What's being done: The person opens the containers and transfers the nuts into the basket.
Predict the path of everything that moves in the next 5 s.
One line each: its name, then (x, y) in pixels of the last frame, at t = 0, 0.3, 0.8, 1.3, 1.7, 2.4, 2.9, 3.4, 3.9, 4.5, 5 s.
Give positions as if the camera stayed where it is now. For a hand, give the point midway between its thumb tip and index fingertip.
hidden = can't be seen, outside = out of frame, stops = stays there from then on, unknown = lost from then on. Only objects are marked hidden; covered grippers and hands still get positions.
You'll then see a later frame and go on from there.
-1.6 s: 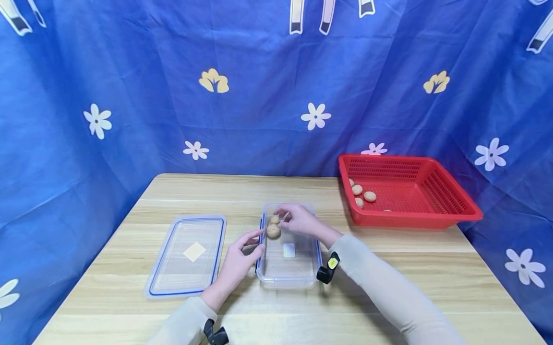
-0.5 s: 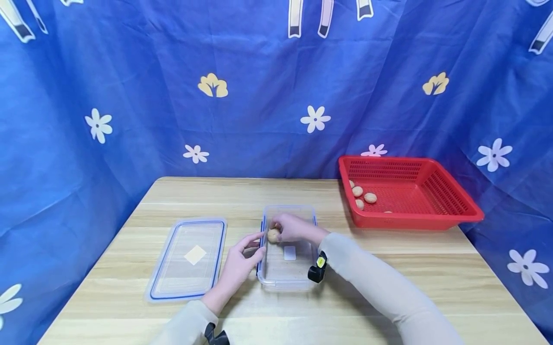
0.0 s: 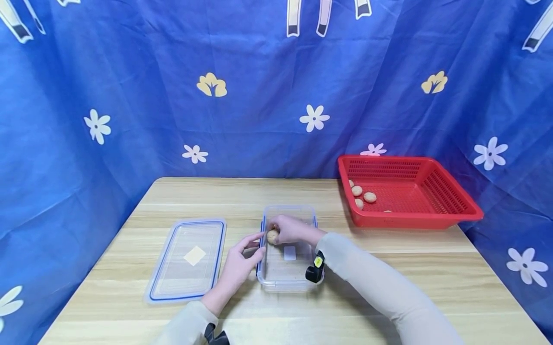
large tan walnut: (273, 237) (274, 236) (274, 235) (275, 232) (277, 229) (285, 221) (293, 214) (303, 207) (314, 201) (328, 196) (343, 188)
right hand: (257, 239) (257, 239) (257, 238) (258, 234) (260, 232) (268, 222) (275, 216) (285, 207) (297, 201) (311, 195) (326, 188)

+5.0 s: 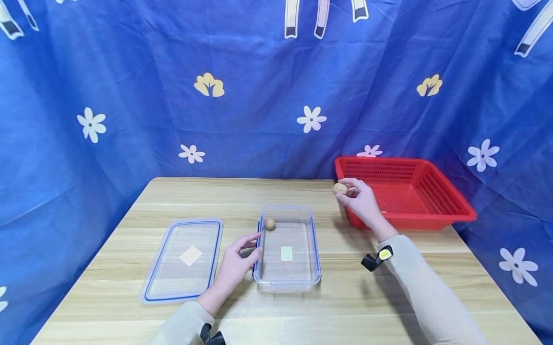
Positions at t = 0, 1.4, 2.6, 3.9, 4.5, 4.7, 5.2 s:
large tan walnut: (340, 189) (384, 188) (363, 201) stops
right hand: (324, 189) (369, 186) (371, 184) (348, 184) (331, 189) (325, 191) (307, 195)

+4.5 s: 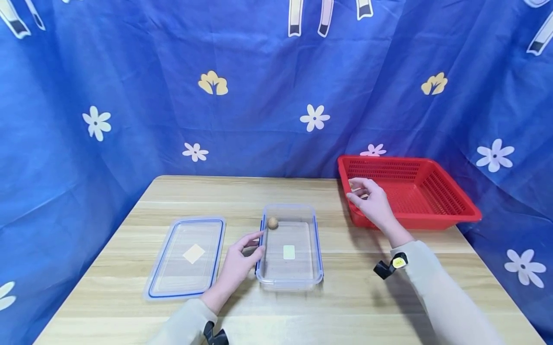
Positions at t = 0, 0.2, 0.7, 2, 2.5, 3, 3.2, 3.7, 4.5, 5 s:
right hand: (334, 188) (328, 190) (310, 194) (268, 208) (260, 214) (257, 219) (256, 222) (256, 226) stops

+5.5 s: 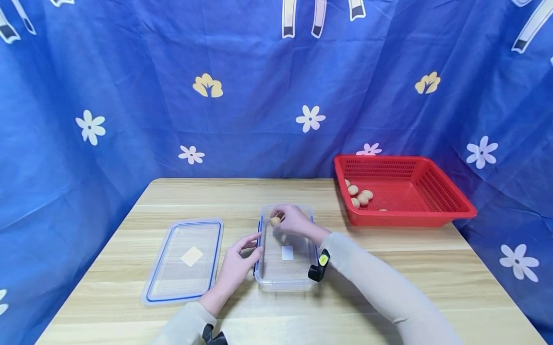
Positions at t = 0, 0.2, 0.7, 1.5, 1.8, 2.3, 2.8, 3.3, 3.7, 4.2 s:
small brown walnut: (275, 221) (277, 219) (280, 215) (291, 208) (297, 208) (313, 204) (328, 199) (353, 193) (365, 192) (382, 190)
right hand: (258, 224) (260, 222) (262, 218) (274, 210) (280, 208) (296, 204) (311, 199) (337, 194) (350, 192) (367, 190)

